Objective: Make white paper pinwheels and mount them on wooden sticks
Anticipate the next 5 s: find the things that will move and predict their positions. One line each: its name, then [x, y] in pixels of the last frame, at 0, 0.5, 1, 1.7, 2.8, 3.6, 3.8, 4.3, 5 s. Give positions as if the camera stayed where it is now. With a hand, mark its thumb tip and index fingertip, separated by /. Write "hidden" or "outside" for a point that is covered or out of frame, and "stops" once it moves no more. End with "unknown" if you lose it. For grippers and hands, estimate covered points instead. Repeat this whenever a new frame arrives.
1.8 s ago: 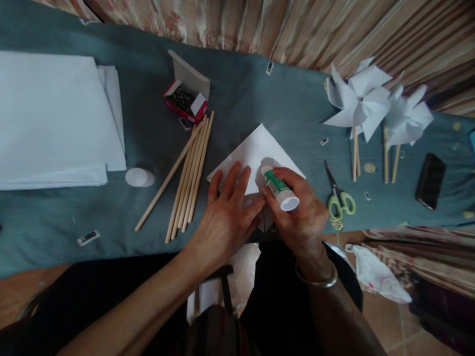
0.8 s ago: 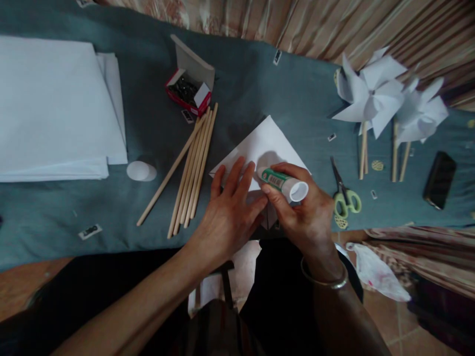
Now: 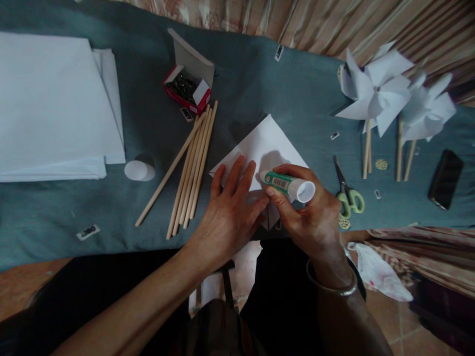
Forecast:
green and white glue stick: [286, 184] [289, 184] [292, 184] [291, 178] [309, 186] [290, 214] [290, 214] [282, 215] [263, 217]
white glue stick cap: [137, 171] [137, 171] [137, 171] [137, 171] [137, 171] [234, 220] [236, 219] [242, 221] [234, 229]
left hand: [258, 211]/[268, 195] [257, 212]/[270, 193] [257, 212]/[271, 193] [257, 212]/[269, 194] [156, 179]/[146, 149] [244, 249]/[231, 204] [248, 246]/[237, 203] [249, 248]/[238, 206] [254, 258]/[242, 214]
right hand: [269, 190]/[274, 172] [272, 190]/[279, 173] [275, 188]/[281, 173] [275, 182]/[283, 167] [330, 185]/[315, 180] [315, 238]/[300, 218] [315, 237]/[302, 218] [309, 244]/[295, 221] [284, 242]/[272, 221]

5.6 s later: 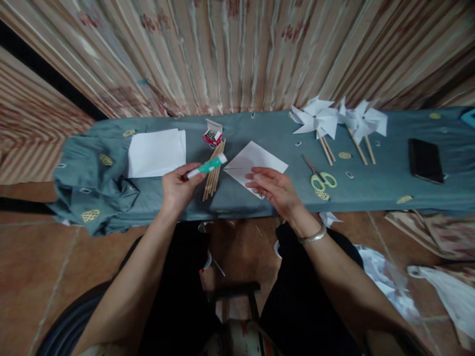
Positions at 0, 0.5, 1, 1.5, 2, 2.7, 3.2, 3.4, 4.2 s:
green and white glue stick: [209, 166] [194, 170] stops
white glue stick cap: [193, 173] [183, 178] stops
left hand: [209, 175]/[203, 168] [203, 177]/[197, 164] [252, 190]/[253, 187] [250, 177]/[251, 180] [251, 177]/[251, 171] [250, 176]/[252, 176] [250, 175]/[252, 176] [250, 175]/[252, 177] [251, 181]/[251, 178]
right hand: [253, 176]/[252, 172] [274, 190]/[264, 182] [273, 190]/[267, 181] [262, 182]/[262, 178] [259, 176]/[259, 179] [259, 176]/[259, 179] [263, 174]/[253, 166] [262, 175]/[251, 164] [269, 168]/[262, 157]

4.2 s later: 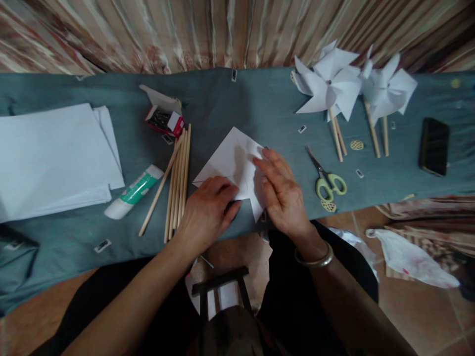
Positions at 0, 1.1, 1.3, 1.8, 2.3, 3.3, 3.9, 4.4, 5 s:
white paper square with diagonal cuts: [239, 172] [242, 185] stops
left hand: [238, 201]/[238, 195] [252, 232]/[250, 221] [249, 228]/[249, 221] [237, 208]/[238, 191] [236, 198]/[234, 195] [234, 193]/[233, 197] stops
right hand: [265, 181]/[253, 160] [281, 191]/[278, 190] [278, 196]/[277, 198] [278, 201]/[269, 185] [261, 209]/[248, 191] [258, 204]/[243, 185] [258, 205]/[244, 186] [258, 205]/[245, 185] [256, 207]/[238, 189]

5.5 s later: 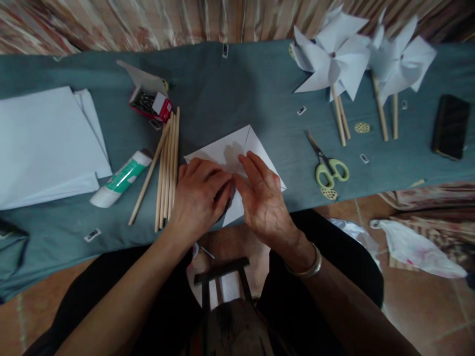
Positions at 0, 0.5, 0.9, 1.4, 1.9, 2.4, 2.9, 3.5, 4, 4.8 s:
left hand: [232, 182]/[231, 181] [233, 183]/[232, 186] [234, 190]/[236, 184] [245, 217]/[248, 212] [227, 213]/[231, 208] [224, 220]/[226, 218] [231, 223]/[232, 213] [232, 218]/[233, 212] [232, 218]/[233, 212] [229, 216]/[235, 204]
right hand: [242, 189]/[227, 176] [262, 175]/[245, 158] [266, 175]/[261, 150] [276, 183]/[268, 162] [287, 192]/[267, 174] [254, 207]/[249, 207] [256, 203]/[243, 198] [269, 202]/[252, 195] [246, 197]/[248, 198] [236, 188]/[234, 186]

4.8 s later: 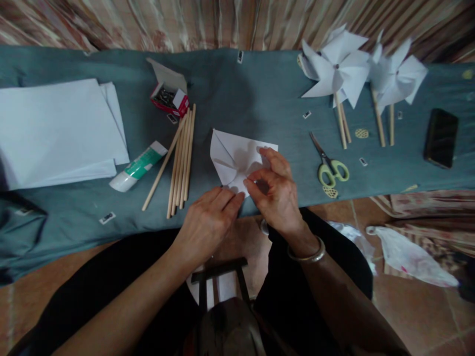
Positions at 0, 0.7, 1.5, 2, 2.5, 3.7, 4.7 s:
white paper square with diagonal cuts: [240, 170] [240, 169] [239, 168] [238, 168] [239, 169] [241, 174] [253, 180]
left hand: [237, 207]/[243, 196] [238, 204]/[241, 198] [236, 204]/[240, 202] [237, 204]/[240, 203] [237, 205]/[239, 200] [218, 198]/[226, 185] [238, 203]/[252, 182]
right hand: [245, 180]/[243, 179] [245, 179]/[246, 182] [245, 181]/[241, 180] [249, 182]/[238, 174] [242, 191]/[228, 174] [281, 166]/[275, 162] [300, 175]/[294, 165]

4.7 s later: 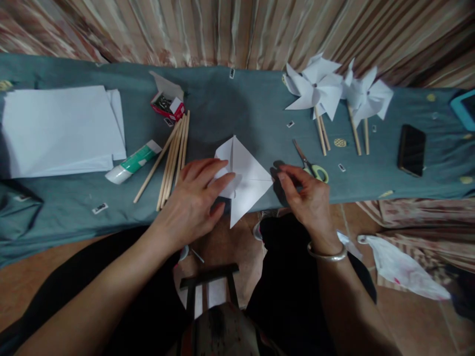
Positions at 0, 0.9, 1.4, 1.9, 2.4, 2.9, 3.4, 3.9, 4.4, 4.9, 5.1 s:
white paper square with diagonal cuts: [237, 178] [238, 177] [254, 177] [249, 173] [244, 172] [243, 170] [243, 167] [242, 166] stops
left hand: [224, 199]/[236, 180] [256, 217]/[258, 214] [280, 215]/[280, 215] [233, 202]/[240, 199] [227, 198]/[234, 191] [238, 200]/[240, 196] [236, 196]/[239, 192] [237, 196]/[240, 188] [236, 194]/[241, 188] [236, 195]/[239, 192] [236, 195]/[238, 192]
right hand: [280, 176]/[277, 168] [271, 171]/[273, 152] [291, 170]/[289, 156] [287, 173]/[279, 159] [273, 184]/[261, 171] [270, 186]/[257, 175] [260, 194]/[252, 183] [252, 181]/[250, 182] [249, 176]/[246, 173] stops

